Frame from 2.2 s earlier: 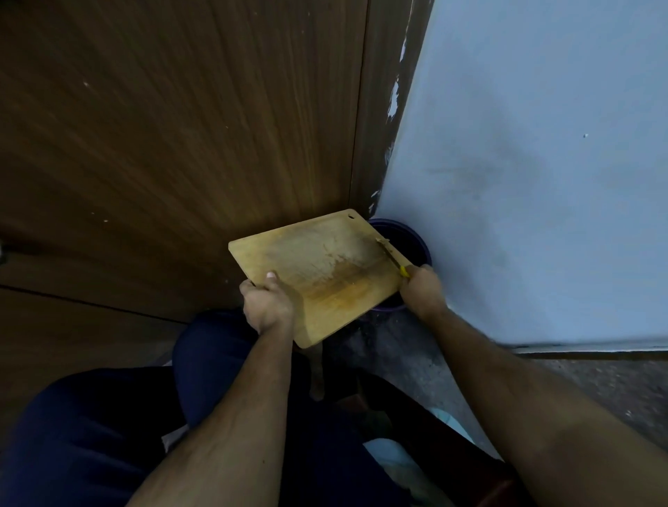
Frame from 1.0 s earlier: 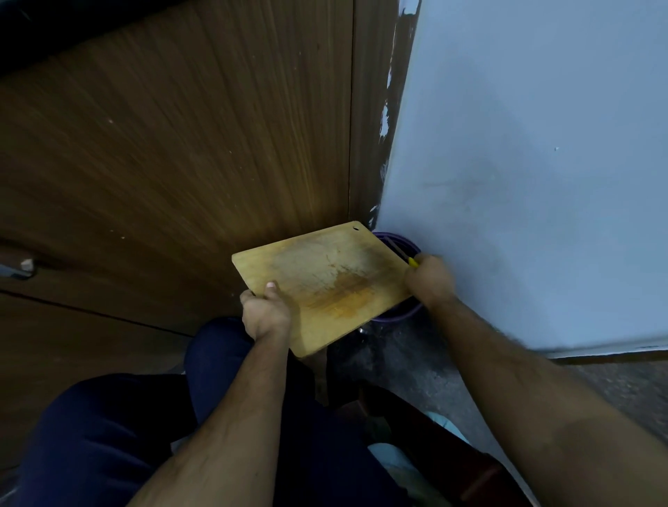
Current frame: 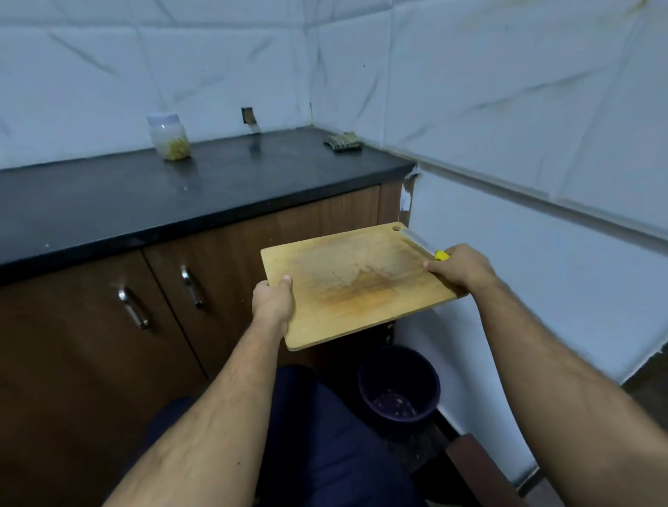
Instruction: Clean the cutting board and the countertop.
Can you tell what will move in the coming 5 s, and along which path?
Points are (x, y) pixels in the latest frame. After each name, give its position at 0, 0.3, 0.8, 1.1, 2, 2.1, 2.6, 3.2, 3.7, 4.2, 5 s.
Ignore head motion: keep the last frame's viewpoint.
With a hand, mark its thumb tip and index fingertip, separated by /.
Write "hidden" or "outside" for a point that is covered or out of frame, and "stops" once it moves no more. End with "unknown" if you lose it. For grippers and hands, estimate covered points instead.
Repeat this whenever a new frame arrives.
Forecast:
wooden cutting board: (355, 280) (356, 252) (266, 168) (214, 165) (190, 177) (190, 177) (186, 171) stops
yellow-handled knife: (436, 253) (443, 219) (353, 137) (285, 140) (248, 157) (249, 161) (238, 159) (233, 161) (246, 174) (247, 179) (238, 153)
green checkered cloth: (343, 141) (343, 141) (343, 141) (343, 141) (343, 141) (343, 141) (343, 141) (343, 141) (343, 141) (337, 139) (288, 136)
left hand: (285, 275)/(282, 283) (276, 247)/(273, 256) (178, 171)/(166, 184) (137, 175)/(129, 191) (117, 186)/(105, 197) (119, 184)/(105, 192) (172, 176)/(169, 184) (171, 175)/(168, 182) (244, 142)/(239, 142) (241, 149)/(236, 154) (239, 151)/(231, 164)
right hand: (425, 265)/(445, 276) (428, 234)/(453, 242) (338, 154)/(363, 155) (276, 155)/(297, 156) (246, 170)/(260, 168) (251, 170)/(260, 170) (244, 151)/(247, 160) (242, 160)/(250, 166) (313, 139)/(320, 132) (337, 136)/(337, 138) (291, 132)/(288, 135)

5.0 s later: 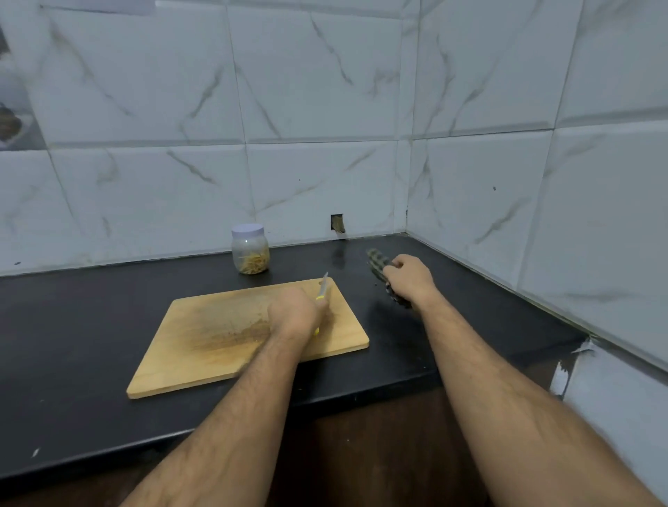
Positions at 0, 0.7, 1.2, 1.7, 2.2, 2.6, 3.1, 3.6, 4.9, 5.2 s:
yellow-handled knife: (320, 297) (212, 293) (243, 219) (254, 224) (243, 226) stops
green checkered cloth: (387, 275) (326, 278) (288, 269) (287, 279) (285, 283) (258, 338) (263, 301) (290, 293) (212, 317) (263, 373)
left hand: (322, 294)/(309, 314) (207, 299)/(204, 313) (239, 219)/(235, 224) (253, 223)/(238, 226) (233, 296)/(236, 304) (221, 314)/(230, 316) (213, 315)/(227, 319) (206, 313)/(209, 306) (179, 329)/(190, 327) (189, 333)/(192, 345)
right hand: (392, 271)/(387, 272) (326, 283)/(323, 280) (304, 277)/(293, 275) (305, 284)/(293, 281) (296, 287)/(286, 280) (275, 331)/(258, 328) (272, 299)/(261, 291) (302, 277)/(295, 283) (231, 308)/(219, 320) (274, 345)/(275, 357)

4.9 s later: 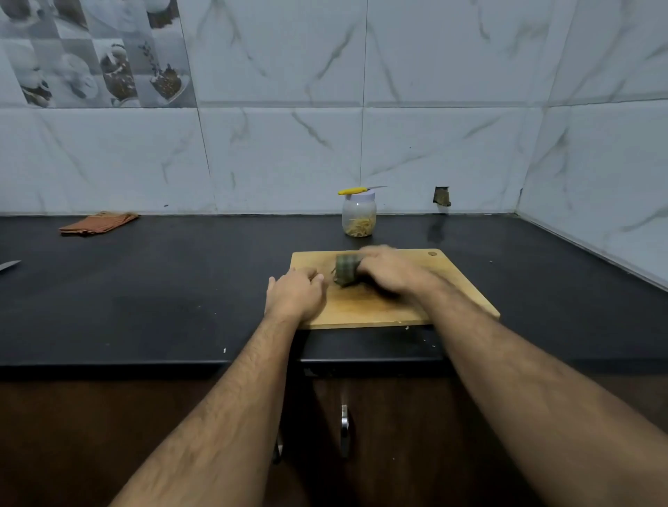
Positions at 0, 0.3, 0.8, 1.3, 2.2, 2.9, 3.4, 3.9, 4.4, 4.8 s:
wooden cutting board: (382, 285) (382, 285) (382, 285) (382, 285) (383, 289) (352, 277) (308, 273) (265, 269) (266, 273) (258, 272)
green checkered cloth: (351, 269) (403, 324) (405, 299) (416, 253) (484, 293) (478, 273) (443, 274) (432, 272) (371, 283) (370, 318)
left hand: (315, 276)/(319, 276) (320, 281)/(319, 291) (342, 276)/(339, 279) (354, 274)/(337, 281) (313, 278)/(293, 281) (270, 273)/(271, 278) unknown
right hand: (363, 263)/(351, 272) (413, 302)/(406, 314) (408, 284)/(406, 301) (433, 250)/(420, 256) (468, 269)/(474, 282) (461, 242)/(477, 261) (435, 243)/(444, 265) (421, 253)/(425, 259) (368, 260)/(370, 256) (303, 314)/(301, 310)

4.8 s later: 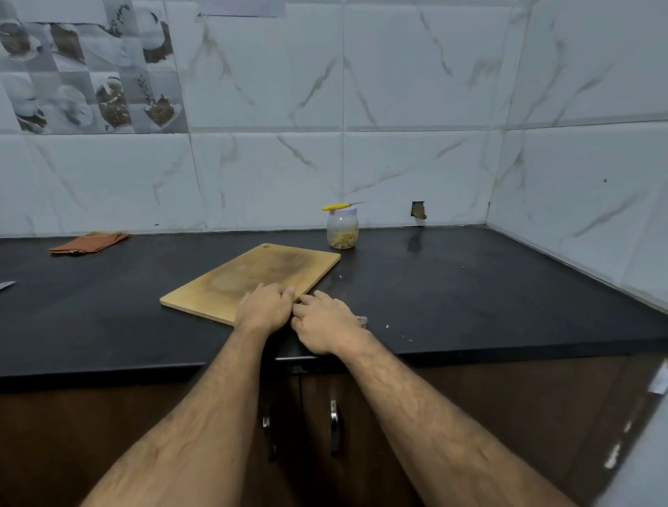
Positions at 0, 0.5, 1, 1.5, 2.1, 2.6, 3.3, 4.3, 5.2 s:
green checkered cloth: (355, 320) (349, 303) (395, 287) (371, 275) (332, 276) (413, 257) (428, 251) (506, 293) (453, 288)
left hand: (287, 284)/(289, 294) (303, 273)/(305, 268) (296, 289)/(306, 283) (295, 280)/(298, 279) (310, 255)/(315, 256) (315, 264)/(320, 264) (344, 255)/(342, 257) (440, 309)/(420, 298) (425, 285)/(429, 286)
right hand: (293, 319)/(291, 316) (357, 295)/(358, 292) (395, 275)/(397, 277) (367, 287)/(371, 282) (334, 275)/(340, 277) (412, 256)/(415, 256) (430, 252)/(436, 250) (517, 279)/(517, 289) (458, 273)/(455, 272)

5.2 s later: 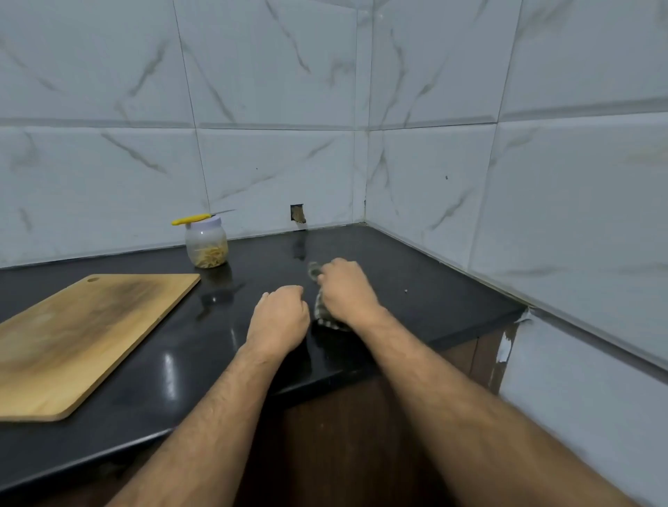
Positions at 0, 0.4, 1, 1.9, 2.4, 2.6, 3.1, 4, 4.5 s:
green checkered cloth: (324, 299) (306, 282) (405, 305) (418, 323) (417, 318) (426, 323) (360, 295) (428, 287) (434, 266)
left hand: (291, 302)/(298, 301) (283, 276)/(286, 281) (342, 305)/(342, 308) (357, 306)/(361, 306) (355, 304)/(358, 309) (367, 301)/(368, 293) (374, 294)/(386, 287) (422, 276)/(436, 275) (321, 259)/(322, 253)
right hand: (326, 282)/(325, 281) (308, 283)/(311, 266) (415, 302)/(428, 294) (443, 316)/(440, 312) (438, 295)/(434, 296) (452, 299)/(447, 297) (384, 253)/(384, 240) (447, 264)/(451, 263) (333, 254)/(336, 254)

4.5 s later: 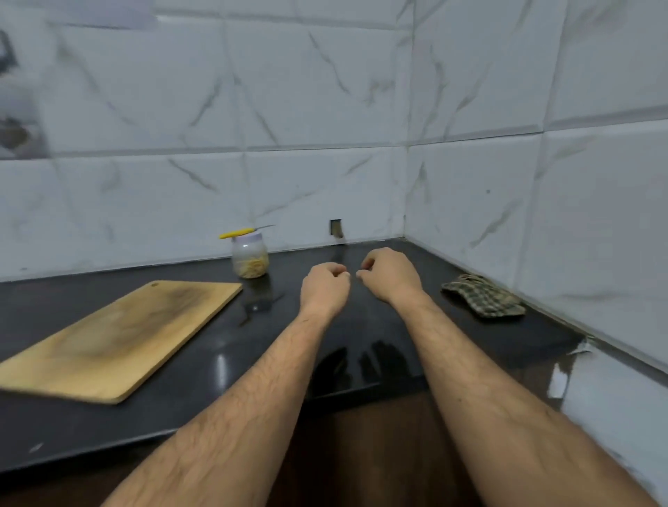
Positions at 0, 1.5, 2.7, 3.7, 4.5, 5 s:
wooden cutting board: (125, 332) (168, 344) (266, 338) (252, 342) stops
yellow-handled knife: (246, 231) (246, 231) (246, 231) (243, 230) (262, 251) (268, 260)
clear jar with lavender lid: (249, 255) (249, 255) (249, 255) (245, 255) (263, 287) (270, 296)
left hand: (345, 275)/(348, 269) (116, 348)/(88, 361) (211, 331)/(195, 331) (243, 262)/(237, 249) (259, 292)/(241, 271) (261, 312)/(237, 288)
right hand: (359, 271)/(362, 271) (236, 313)/(266, 304) (308, 325)/(349, 315) (244, 268)/(252, 248) (262, 306)/(271, 273) (271, 326)/(293, 283)

